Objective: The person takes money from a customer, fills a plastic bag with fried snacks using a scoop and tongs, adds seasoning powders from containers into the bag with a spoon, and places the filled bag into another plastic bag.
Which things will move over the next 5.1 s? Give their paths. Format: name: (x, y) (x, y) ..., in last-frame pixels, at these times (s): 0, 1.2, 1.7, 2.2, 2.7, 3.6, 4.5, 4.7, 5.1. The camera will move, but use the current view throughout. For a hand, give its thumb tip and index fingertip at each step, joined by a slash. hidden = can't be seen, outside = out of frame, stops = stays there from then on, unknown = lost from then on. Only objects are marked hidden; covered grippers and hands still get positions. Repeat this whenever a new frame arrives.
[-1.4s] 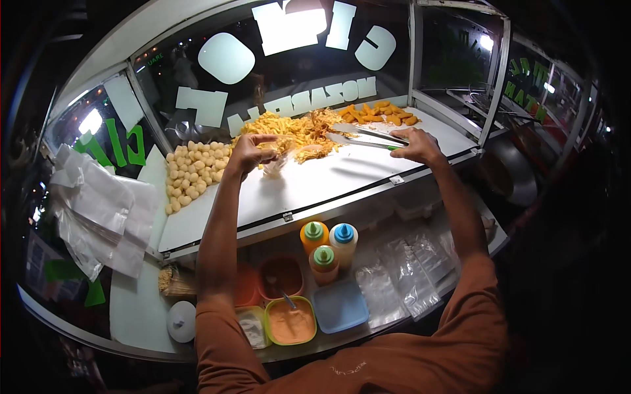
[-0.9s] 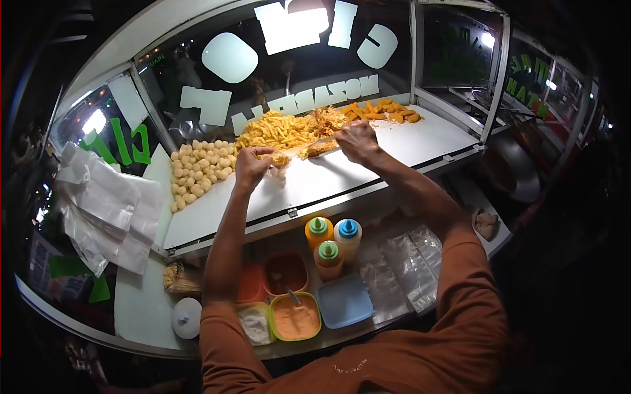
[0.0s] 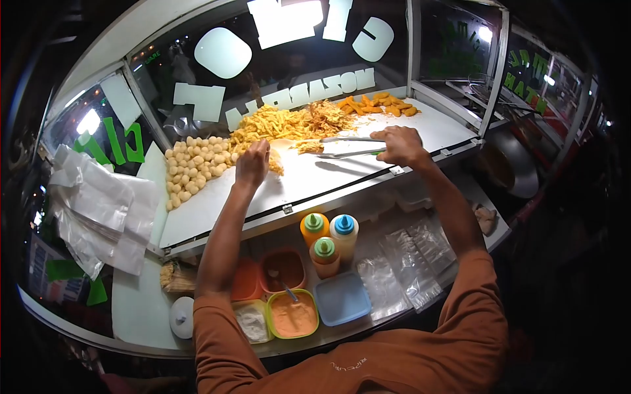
metal tongs with green handle: (355, 147) (332, 99) (330, 102) (326, 121) (341, 147) (294, 110) (274, 102) (290, 82) (316, 124)
small clear plastic snack bag: (275, 164) (268, 148) (279, 141) (282, 145) (276, 143) (277, 142) (276, 141) (274, 142) (271, 143)
left hand: (264, 151)/(265, 152) (265, 138)/(267, 131) (279, 121)/(277, 115) (284, 136)/(287, 122) (278, 130)/(277, 118) (278, 125)/(275, 117) (270, 128)/(267, 117) (269, 128)/(267, 117) (266, 129)/(262, 117)
right hand: (384, 156)/(375, 137) (351, 113)/(351, 98) (360, 121)/(356, 99) (359, 130)/(354, 108) (375, 166)/(370, 139) (326, 114)/(326, 105) (288, 86)/(292, 85) (326, 71)/(311, 59) (344, 144)/(344, 122)

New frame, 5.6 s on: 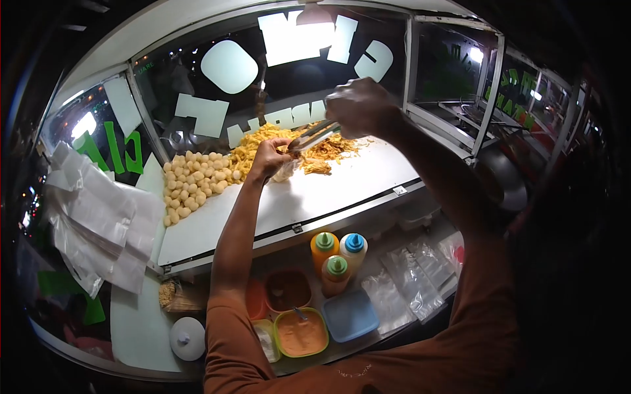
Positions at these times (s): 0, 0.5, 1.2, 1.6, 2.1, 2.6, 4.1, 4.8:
metal tongs with green handle: (315, 136) (349, 124) (362, 146) (343, 114) (331, 120) (320, 124) (348, 129) (327, 125)
small clear plastic snack bag: (285, 167) (273, 169) (268, 163) (272, 163) stops
left hand: (291, 157)/(293, 143) (269, 160)/(275, 150) (261, 153)/(261, 140) (267, 150)/(264, 138) (266, 157)/(263, 142) stops
right hand: (356, 124)/(343, 119) (378, 127)/(374, 119) (391, 144)/(387, 136) (360, 118)/(358, 113) (351, 116)/(350, 115) (333, 116)/(333, 117) (372, 136)/(366, 124) (345, 117)/(344, 114)

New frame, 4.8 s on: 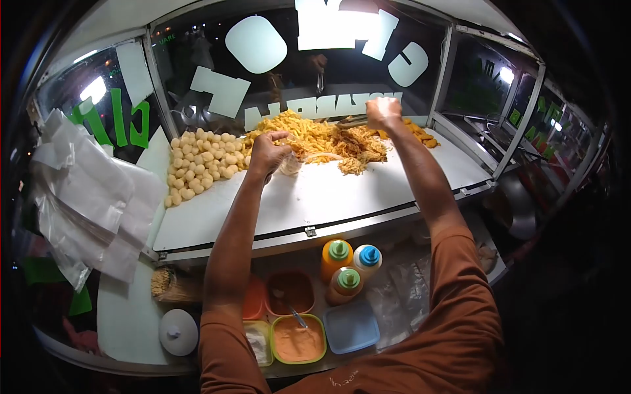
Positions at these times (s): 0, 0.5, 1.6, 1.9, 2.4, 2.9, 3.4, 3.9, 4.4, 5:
metal tongs with green handle: (355, 122) (395, 138) (413, 174) stops
small clear plastic snack bag: (291, 162) (293, 162) (248, 192) (221, 187) (210, 189) (188, 190) (203, 176) (231, 158) (229, 162) (271, 290)
white plastic scoop: (319, 157) (319, 157) (319, 157) (319, 157) (319, 157) (319, 157) (303, 164) (244, 107) (274, 146) hidden
left hand: (289, 150)/(287, 136) (294, 149)/(292, 133) (232, 162)/(226, 149) (250, 192)/(205, 167) (239, 193)/(203, 168) (207, 195)/(173, 171) (225, 181)/(193, 159) (248, 167)/(221, 136) (249, 172)/(225, 143) (302, 281)/(239, 247)
right hand: (377, 118)/(375, 114) (422, 153)/(420, 131) (239, 173)/(237, 167) (212, 168)/(216, 159) (206, 152)/(208, 143) (320, 158)/(321, 156) (320, 157)/(318, 156) (281, 100)/(272, 98) (269, 111)/(256, 95) (234, 270)/(245, 255)

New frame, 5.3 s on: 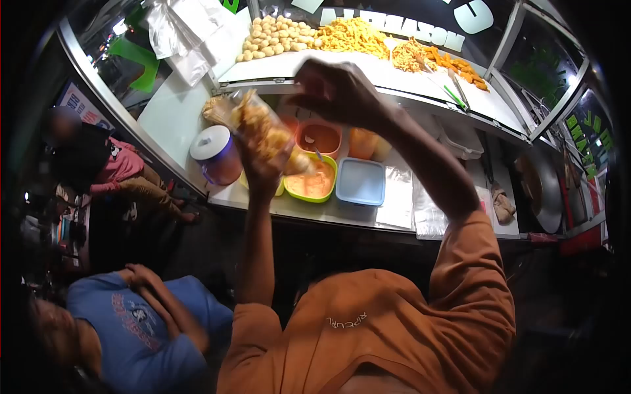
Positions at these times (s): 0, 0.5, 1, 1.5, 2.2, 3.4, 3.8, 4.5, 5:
small clear plastic snack bag: (264, 133) (259, 197) (262, 185) (266, 177) (275, 169) (260, 180) (259, 183) (256, 175) (224, 181)
metal spoon: (318, 158) (317, 144) (315, 131) (321, 137) (306, 135) (326, 132) (313, 185) (302, 162) (280, 166)
left hand: (289, 145)/(254, 121) (279, 207)/(254, 185) (279, 197)/(260, 173) (282, 191)/(261, 165) (289, 188)/(264, 159) (278, 191)/(246, 170) (276, 192)/(244, 172) (272, 189)/(240, 167) (244, 188)/(209, 176)
right hand: (290, 113)/(295, 90) (310, 130)/(314, 130) (328, 143)/(321, 140) (328, 144)/(325, 141) (339, 143)/(328, 142) (336, 150)/(332, 146) (327, 189)/(321, 188) (311, 157)/(300, 154) (293, 170)/(287, 169)

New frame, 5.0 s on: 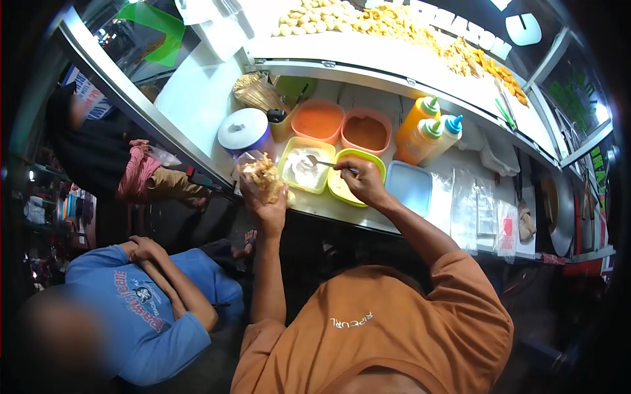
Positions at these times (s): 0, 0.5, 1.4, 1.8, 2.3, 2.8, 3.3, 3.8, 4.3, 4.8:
small clear plastic snack bag: (262, 178) (284, 172) (269, 167) (272, 168) (278, 167) (278, 163) (275, 182) (315, 170) (389, 89) (413, 42)
metal spoon: (324, 164) (313, 157) (323, 120) (332, 115) (335, 121) (308, 146) hidden hidden hidden (326, 172)
left hand: (285, 188)/(244, 172) (298, 185)/(269, 157) (290, 177)/(259, 156) (291, 181)/(261, 158) (295, 180)/(265, 153) (294, 178)/(265, 152) (298, 185)/(252, 178) (350, 174)/(279, 167) (421, 139)/(348, 93) (308, 191)/(280, 173)
right hand: (343, 173)/(336, 169) (357, 168)/(344, 166) (342, 124)/(336, 121) (347, 127)/(343, 124) (353, 123)/(346, 122) (340, 154)/(332, 155) (323, 202)/(309, 177) (363, 212)/(364, 208) (420, 34)/(422, 31) (413, 26)/(416, 31)

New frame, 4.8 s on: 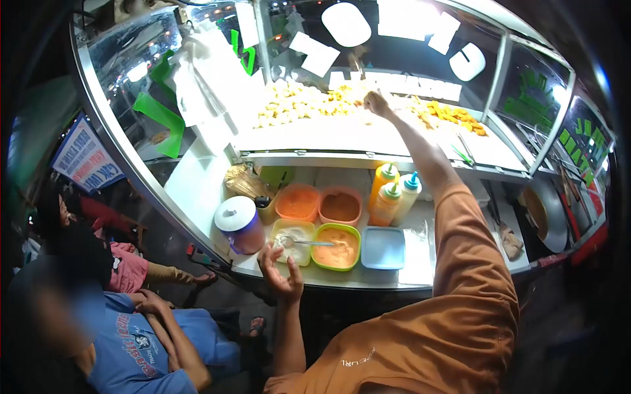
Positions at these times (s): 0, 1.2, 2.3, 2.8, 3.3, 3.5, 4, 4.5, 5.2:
small clear plastic snack bag: (369, 116) (362, 123) (362, 123) (362, 123) (362, 123) (356, 124) (382, 90) (458, 193) (438, 255)
translucent white plastic carrier bag: hidden (206, 85) (382, 277) (391, 264) (355, 209) (326, 212) (368, 208) (465, 251) (444, 250)
left hand: (291, 258)/(266, 245) (313, 259)/(308, 247) (376, 283)/(375, 272) (344, 282)/(334, 272) (331, 252)/(345, 229) (302, 234)/(305, 214) (338, 217)/(343, 191) (442, 256)/(445, 236) (450, 283)/(441, 252)
right hand: (366, 102)/(369, 106) (202, 104)/(206, 109) (438, 209)/(453, 188) (428, 241)/(431, 237) (391, 189)/(381, 183) (355, 125)/(360, 115) (386, 66)/(386, 69) (493, 163)/(483, 157) (471, 245)/(466, 251)

